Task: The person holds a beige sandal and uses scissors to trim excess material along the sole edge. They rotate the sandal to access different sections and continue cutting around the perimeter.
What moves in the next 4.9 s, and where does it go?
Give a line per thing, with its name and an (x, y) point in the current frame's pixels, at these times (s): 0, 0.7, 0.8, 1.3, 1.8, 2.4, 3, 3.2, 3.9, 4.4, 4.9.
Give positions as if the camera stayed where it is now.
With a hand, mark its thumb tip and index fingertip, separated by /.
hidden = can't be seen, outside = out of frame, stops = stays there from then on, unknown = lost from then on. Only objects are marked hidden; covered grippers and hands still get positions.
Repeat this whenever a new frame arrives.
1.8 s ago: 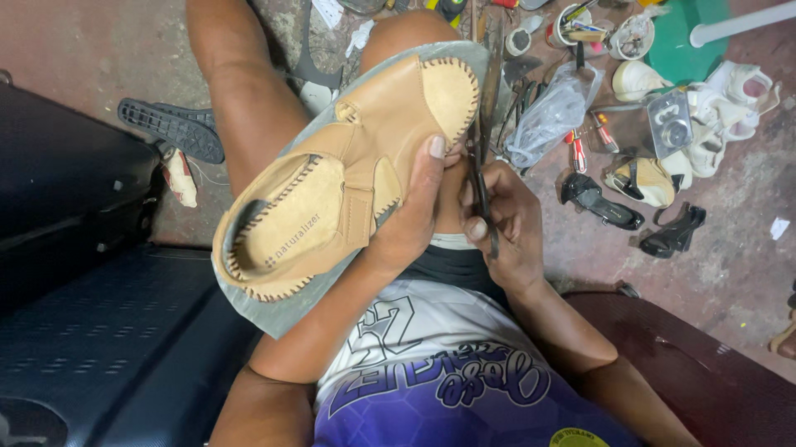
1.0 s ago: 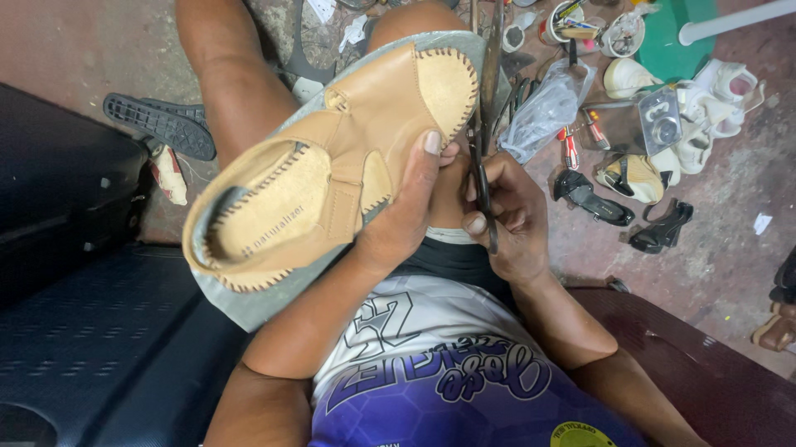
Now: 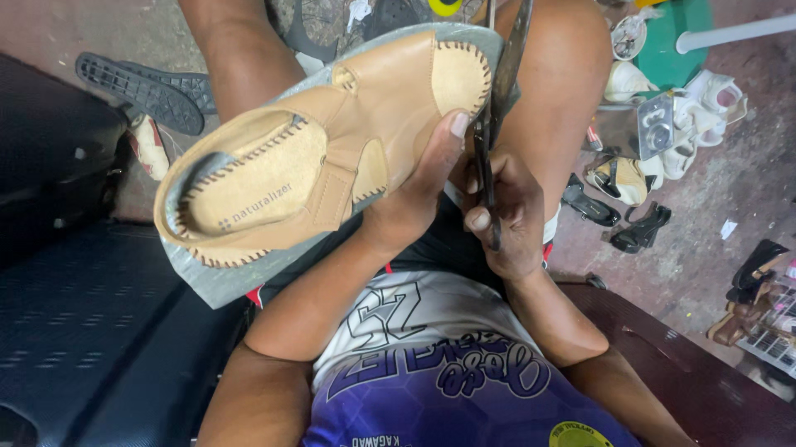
beige sandal with gray sole: (326, 161) (321, 145) (319, 145) (293, 106) (291, 114) (272, 94) (277, 71) (341, 57) (482, 87) (467, 95) (448, 91)
large dark metal scissors: (485, 124) (494, 128) (495, 128) (491, 130) (488, 137) (480, 142) (478, 138) (479, 146) (597, 176) (550, 178) (535, 178)
left hand: (456, 129)/(457, 126) (460, 131)/(461, 110) (460, 131)/(461, 111) (450, 135)/(448, 117) (452, 123)/(449, 109) (444, 126)/(441, 119) (431, 131)/(428, 120) (408, 93)/(395, 65) (478, 140)/(424, 182) (538, 160)/(531, 102) (508, 145)/(523, 123)
right hand: (475, 217)/(477, 189) (499, 215)/(478, 175) (490, 216)/(486, 183) (478, 220)/(490, 192) (479, 218)/(481, 183) (488, 229)/(472, 186) (468, 236)/(475, 202) (458, 242)/(478, 207) (590, 247)/(584, 232) (526, 257)/(546, 238) (524, 256)/(540, 242)

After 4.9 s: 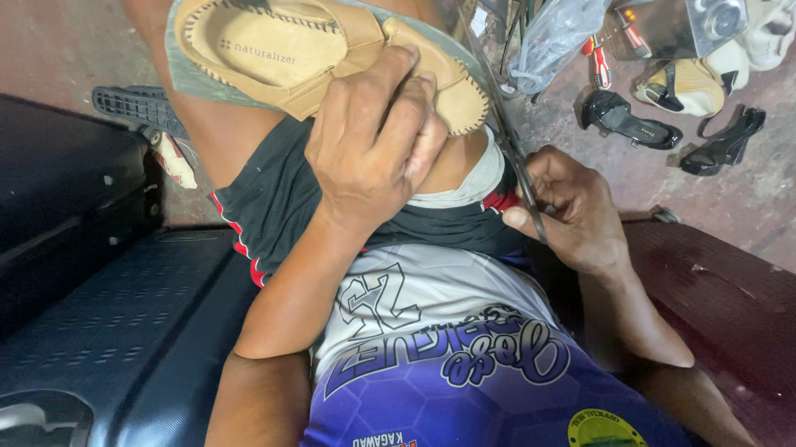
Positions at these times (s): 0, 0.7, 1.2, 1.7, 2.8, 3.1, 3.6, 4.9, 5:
beige sandal with gray sole: (331, 60) (318, 66) (323, 54) (324, 63) (317, 64) (335, 65) (341, 69) (365, 80) (363, 81)
large dark metal scissors: (504, 124) (507, 124) (505, 124) (508, 123) (495, 123) (487, 136) (474, 157) (473, 145) (471, 145)
left hand: (429, 101)/(426, 74) (410, 94)/(411, 78) (417, 88)/(419, 74) (418, 94)/(418, 78) (404, 103)/(408, 84) (409, 122)/(376, 89) (377, 105)/(339, 77) (401, 101)/(366, 103) (403, 97)/(366, 98)
right hand: (505, 216)/(523, 196) (516, 218)/(542, 187) (520, 210)/(539, 186) (521, 199)/(543, 174) (514, 200)/(537, 178) (498, 221)/(529, 197) (473, 224)/(508, 204) (487, 227)/(508, 209) (487, 230)/(508, 211)

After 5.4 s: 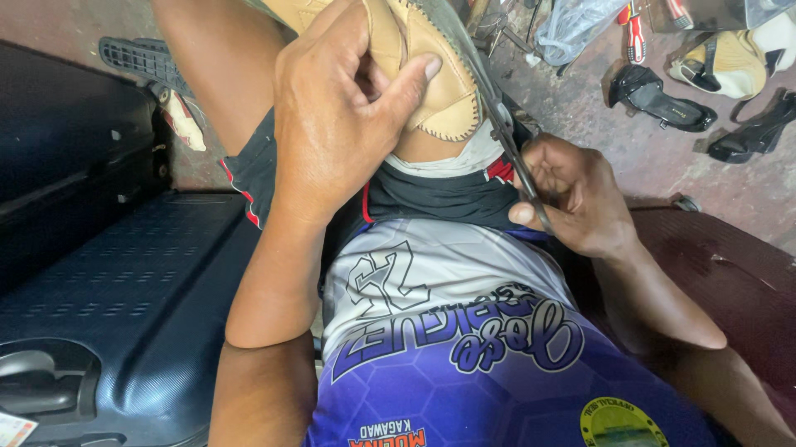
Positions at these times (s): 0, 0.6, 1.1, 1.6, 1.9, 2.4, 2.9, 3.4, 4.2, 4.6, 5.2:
beige sandal with gray sole: (386, 40) (385, 48) (390, 48) (399, 55) (399, 58) (390, 59) (387, 56) (381, 60) (387, 51) (396, 60) (389, 60)
large dark metal scissors: (498, 122) (498, 121) (496, 121) (500, 124) (496, 122) (493, 124) (492, 130) (486, 139) (491, 118) (494, 108) (491, 99)
left hand: (423, 63)/(375, 69) (429, 72)/(385, 69) (430, 75)/(393, 65) (442, 88)/(406, 76) (432, 88)/(408, 72) (422, 85)/(397, 71) (419, 92)/(395, 73) (411, 97)/(392, 70) (432, 91)/(396, 67) (433, 98)/(396, 84) (424, 99)/(383, 86)
right hand: (508, 214)/(523, 186) (504, 208)/(525, 181) (503, 207)/(525, 187) (505, 207)/(528, 177) (504, 208)/(528, 181) (515, 209)/(524, 183) (519, 220)/(525, 193) (512, 226)/(524, 197) (504, 199)/(522, 178) (498, 190)/(518, 164) (497, 183)/(518, 162)

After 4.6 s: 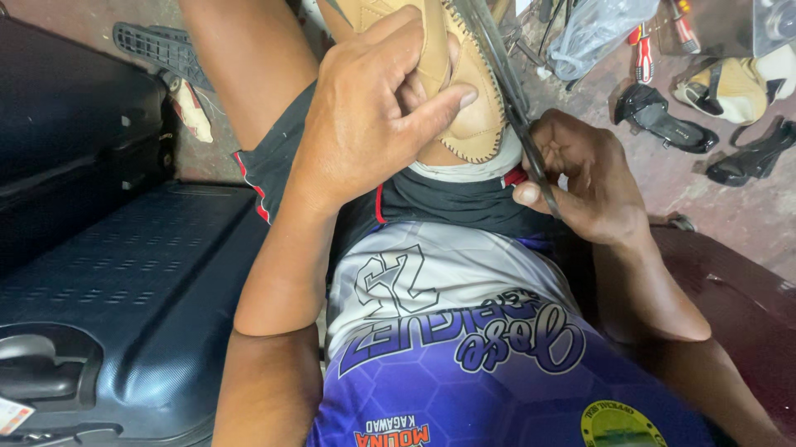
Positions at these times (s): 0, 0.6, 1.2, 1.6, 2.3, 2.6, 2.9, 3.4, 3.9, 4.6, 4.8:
beige sandal with gray sole: (433, 52) (427, 51) (419, 60) (415, 55) (372, 56) (383, 58) (387, 61) (389, 67) (385, 66) (378, 66) (379, 70)
large dark metal scissors: (516, 112) (514, 102) (510, 94) (503, 87) (493, 72) (487, 71) (490, 74) (495, 66) (494, 58) (485, 59) (482, 55)
left hand: (465, 94)/(430, 76) (457, 94)/(419, 76) (453, 94)/(402, 79) (446, 97)/(400, 81) (418, 24)/(367, 52) (375, 1)/(373, 17) (376, 13)/(381, 30) (366, 9)/(373, 45) (364, 17)/(372, 48) stops
right hand: (514, 193)/(534, 169) (512, 186)/(533, 167) (504, 181)/(533, 155) (505, 166)/(521, 147) (495, 167)/(516, 140) (499, 166)/(518, 150) (500, 165)/(519, 140) (498, 158)/(523, 132) (505, 143)/(523, 121) (489, 149)/(518, 127) (496, 144)/(519, 118)

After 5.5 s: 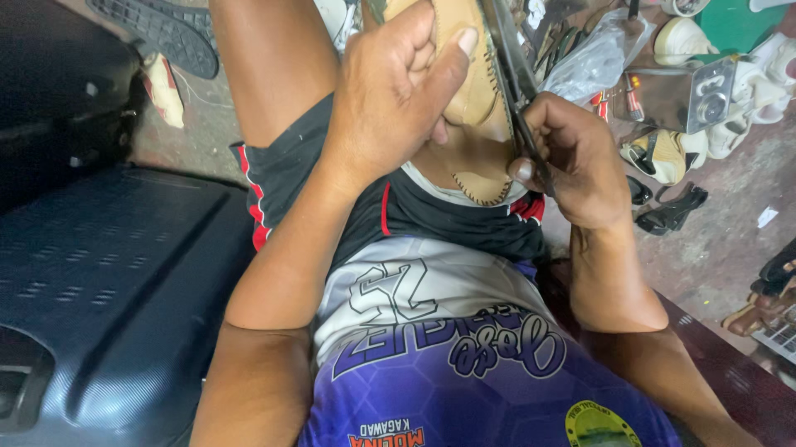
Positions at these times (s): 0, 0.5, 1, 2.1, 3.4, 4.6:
large dark metal scissors: (512, 89) (519, 94) (520, 92) (521, 88) (517, 84) (512, 72)
left hand: (469, 39)/(446, 65) (469, 38)/(461, 54) (473, 41)/(442, 69) (473, 41)/(436, 76) (469, 38)/(463, 56) (472, 52)/(464, 62)
right hand: (511, 163)/(532, 149) (535, 154)/(529, 148) (526, 161)/(536, 147) (511, 166)/(539, 150) (507, 152)/(529, 143) (503, 128)/(518, 125)

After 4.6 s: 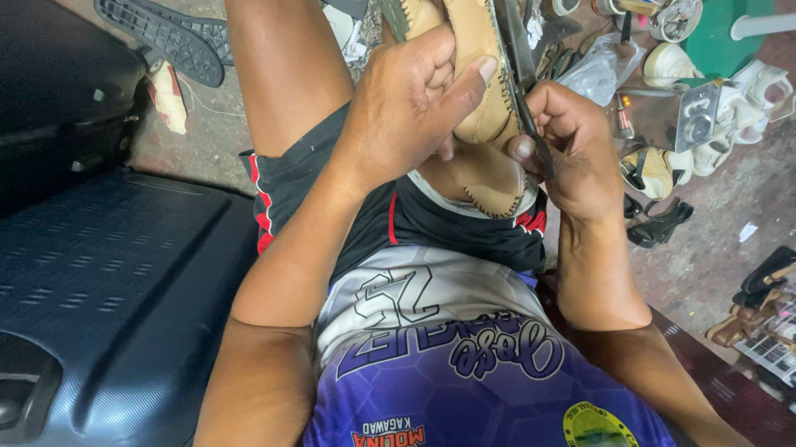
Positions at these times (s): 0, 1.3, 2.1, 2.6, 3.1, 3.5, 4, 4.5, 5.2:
beige sandal with gray sole: (470, 94) (453, 75) (484, 112) (483, 107) (481, 128) (465, 143) (453, 153) (439, 150) (424, 153)
large dark metal scissors: (520, 87) (506, 93) (530, 99) (526, 101) (528, 98) (522, 104) (516, 106) (508, 108) (499, 118)
left hand: (485, 68)/(475, 77) outside (499, 15)/outside (495, 23)/outside (499, 44)/outside (485, 60)/outside (479, 79)/outside (468, 83)/outside (453, 98)/outside
right hand: (510, 140)/(524, 137) (500, 166)/(516, 160) (532, 167)/(523, 151) (518, 165)/(520, 159) (528, 162)/(522, 151) (512, 185)/(523, 168) (527, 193)/(513, 169) (502, 186)/(512, 173) (502, 202)/(505, 179)

